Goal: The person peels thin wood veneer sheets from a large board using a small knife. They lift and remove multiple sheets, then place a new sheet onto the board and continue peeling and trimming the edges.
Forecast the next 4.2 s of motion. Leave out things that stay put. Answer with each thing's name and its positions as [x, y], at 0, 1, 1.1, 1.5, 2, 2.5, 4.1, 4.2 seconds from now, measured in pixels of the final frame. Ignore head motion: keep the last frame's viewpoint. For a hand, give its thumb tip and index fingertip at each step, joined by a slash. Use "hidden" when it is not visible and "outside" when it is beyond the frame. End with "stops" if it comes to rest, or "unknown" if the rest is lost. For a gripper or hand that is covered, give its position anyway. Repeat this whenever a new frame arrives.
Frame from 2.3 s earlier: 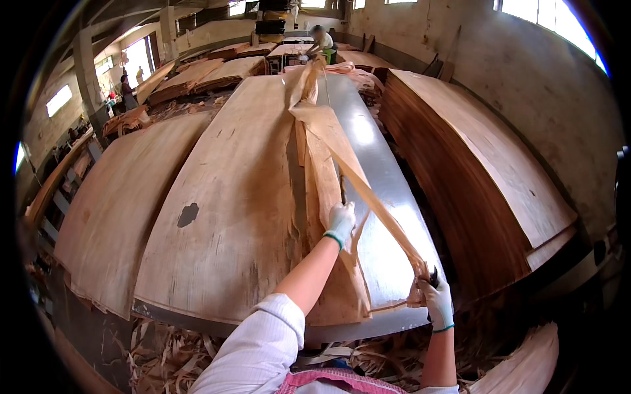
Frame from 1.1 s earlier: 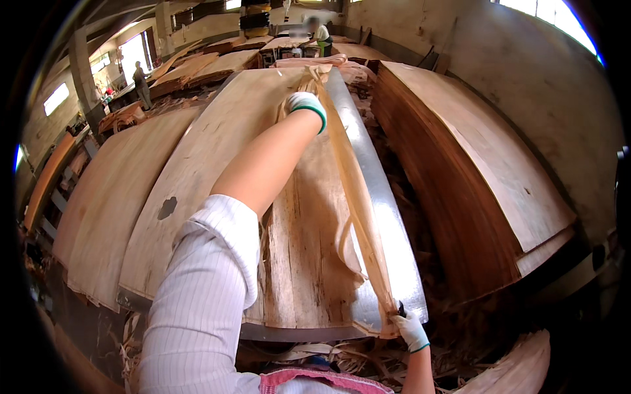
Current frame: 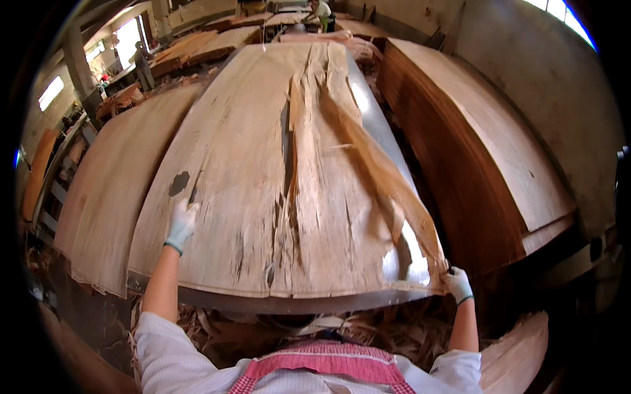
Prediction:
large cracked wood veneer sheet: [286, 153] [235, 163] [233, 162] [235, 159] [239, 159] [236, 163] [198, 192] [210, 191]
small dark knife: [450, 269] [356, 289] [357, 290] [366, 285] [391, 295] [377, 285] hidden hidden
left hand: [196, 205]/[193, 209] [183, 283]/[194, 289] [180, 280]/[189, 285] [182, 276]/[185, 278] [201, 297]/[203, 299] [195, 284]/[197, 286] [178, 283]/[183, 284] [170, 285]/[174, 287]
right hand: [440, 277]/[442, 277] [358, 267]/[359, 271] [359, 269]/[359, 267] [354, 284]/[359, 283] [380, 292]/[390, 284] [367, 282]/[368, 284] [355, 276]/[356, 279] [348, 273]/[350, 276]

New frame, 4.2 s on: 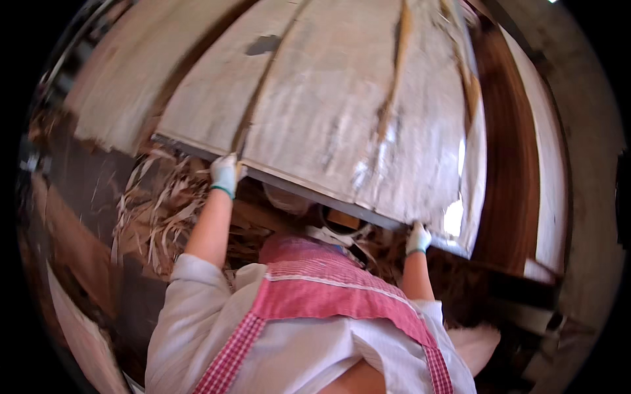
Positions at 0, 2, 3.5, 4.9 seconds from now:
large cracked wood veneer sheet: [340, 74] [400, 70] [400, 70] [446, 97]
small dark knife: hidden [359, 242] hidden [483, 317]
left hand: [234, 152]/[237, 155] [295, 235]/[297, 227] [311, 232]/[310, 231] [484, 228]/[485, 218]
right hand: [417, 219]/[417, 223] [349, 243]/[346, 239] [349, 242]/[352, 241] [483, 314]/[481, 313]

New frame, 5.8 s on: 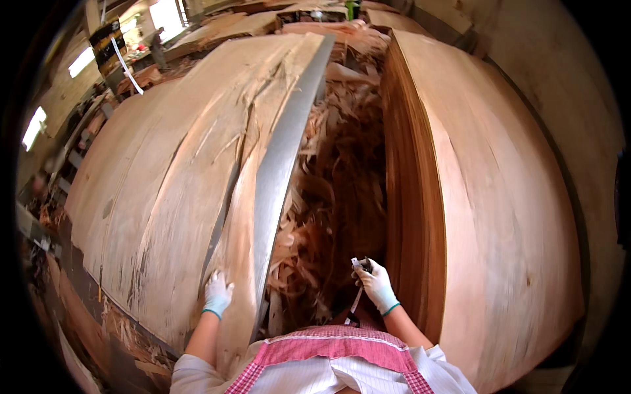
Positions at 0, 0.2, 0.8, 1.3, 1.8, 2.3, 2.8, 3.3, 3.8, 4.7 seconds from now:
large cracked wood veneer sheet: [173, 163] [173, 163] [173, 163] [226, 80] [230, 80] [226, 83] [231, 76] [232, 78] [217, 98] [204, 116]
small dark knife: [365, 267] [354, 212] [356, 113] [320, 87] [315, 76] [321, 73] [319, 75] [321, 83] [293, 81] [236, 81]
white tape strip: [356, 297] [355, 243] [356, 130] [322, 100] hidden hidden hidden hidden hidden [244, 86]
left hand: [233, 287]/[221, 272] [236, 254]/[220, 240] [294, 127]/[281, 113] [292, 120]/[290, 119] [288, 102]/[280, 101] [251, 104]/[249, 103] [251, 105]/[248, 102] [289, 95]/[284, 91] [284, 90]/[281, 89] [209, 113]/[203, 113]
right hand: [354, 264]/[354, 269] [344, 211]/[343, 217] [349, 112]/[349, 116] [315, 84]/[315, 86] [308, 73]/[308, 74] [315, 74]/[315, 74] [314, 72]/[314, 75] [318, 72]/[318, 74] [325, 65]/[325, 68] [225, 84]/[227, 86]

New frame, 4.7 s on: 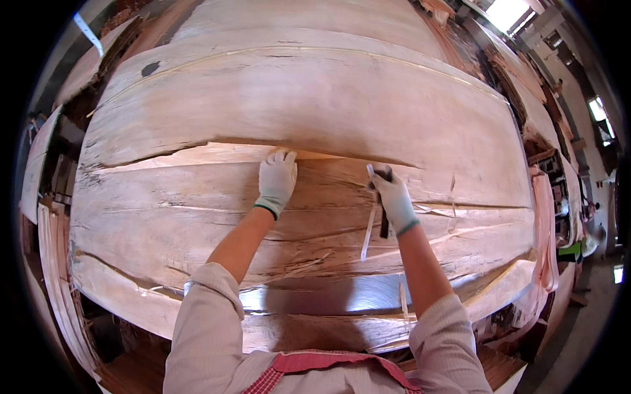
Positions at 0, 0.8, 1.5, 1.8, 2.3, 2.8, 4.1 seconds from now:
large cracked wood veneer sheet: [296, 153] [295, 150] [251, 152] [251, 152] [251, 152] [251, 152] [474, 208]
small dark knife: [385, 200] [343, 196] [308, 153] [324, 134] [276, 173] hidden [508, 343]
white tape strip: [370, 227] [343, 226] [322, 201] [336, 180] [266, 205] [269, 200] [490, 349]
left hand: [296, 165]/[294, 152] [295, 158]/[294, 148] [287, 163]/[292, 148] [286, 164]/[291, 152] [241, 163]/[233, 150] [239, 157]/[234, 140] [420, 310]/[423, 299]
right hand: [373, 174]/[370, 180] [328, 162]/[329, 172] [303, 155]/[309, 158] [315, 143]/[323, 143] [254, 154]/[259, 158] [248, 153]/[250, 157] [511, 339]/[509, 338]

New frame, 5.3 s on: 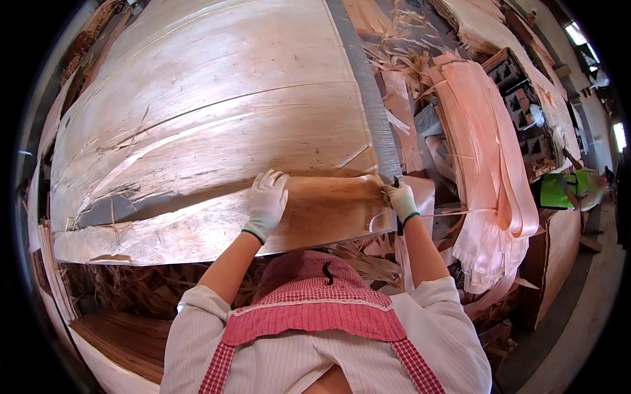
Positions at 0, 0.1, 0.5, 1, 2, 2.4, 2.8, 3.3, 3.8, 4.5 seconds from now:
large cracked wood veneer sheet: [207, 113] [210, 113] [219, 111] [214, 113] [206, 118] [212, 114] [212, 114] [206, 116] stops
small dark knife: [398, 202] [399, 202] [403, 185] [382, 167] [383, 164] [385, 166] [383, 166] [405, 180] [352, 172] [351, 201]
white tape strip: [377, 217] [376, 218] [389, 161] [376, 204] hidden hidden hidden hidden hidden hidden
left hand: [286, 190]/[285, 177] [295, 188]/[294, 176] [294, 186]/[292, 184] [284, 189]/[283, 181] [262, 185]/[262, 182] [269, 183]/[272, 172] [315, 183]/[324, 171] [321, 186]/[329, 176] [335, 188]/[341, 172] [253, 215]/[255, 208]
right hand: [384, 182]/[384, 186] [383, 183]/[384, 188] [385, 165]/[388, 170] [369, 171]/[372, 173] [372, 172]/[378, 171] [375, 171]/[379, 171] [374, 171]/[382, 170] [387, 161]/[387, 164] [347, 176]/[356, 176] [343, 179]/[343, 182]

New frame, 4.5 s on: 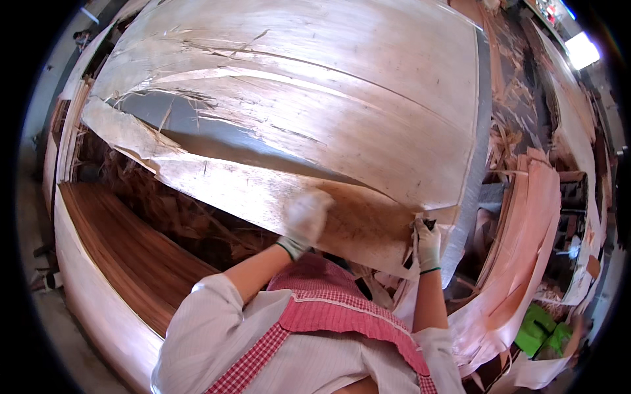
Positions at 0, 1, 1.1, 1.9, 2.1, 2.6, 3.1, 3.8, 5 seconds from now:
large cracked wood veneer sheet: [291, 74] [287, 72] [289, 70] [277, 68] stops
small dark knife: [414, 241] [417, 245] [417, 245] [345, 200] [331, 159] [377, 176] [384, 195] [404, 196] [298, 216]
left hand: [327, 207]/[334, 201] [285, 155]/[285, 154] [285, 156]/[285, 154] [306, 160]/[313, 145] [311, 164]/[321, 153] [327, 168]/[324, 153] [371, 201]/[380, 186] [386, 196]/[394, 191] [170, 150]/[163, 145]
right hand: [419, 219]/[418, 221] [423, 216]/[421, 220] [423, 216]/[420, 220] [337, 171]/[337, 179] [325, 160]/[333, 165] [367, 175]/[376, 182] [379, 192]/[384, 188] [396, 196]/[402, 195] [285, 204]/[288, 206]

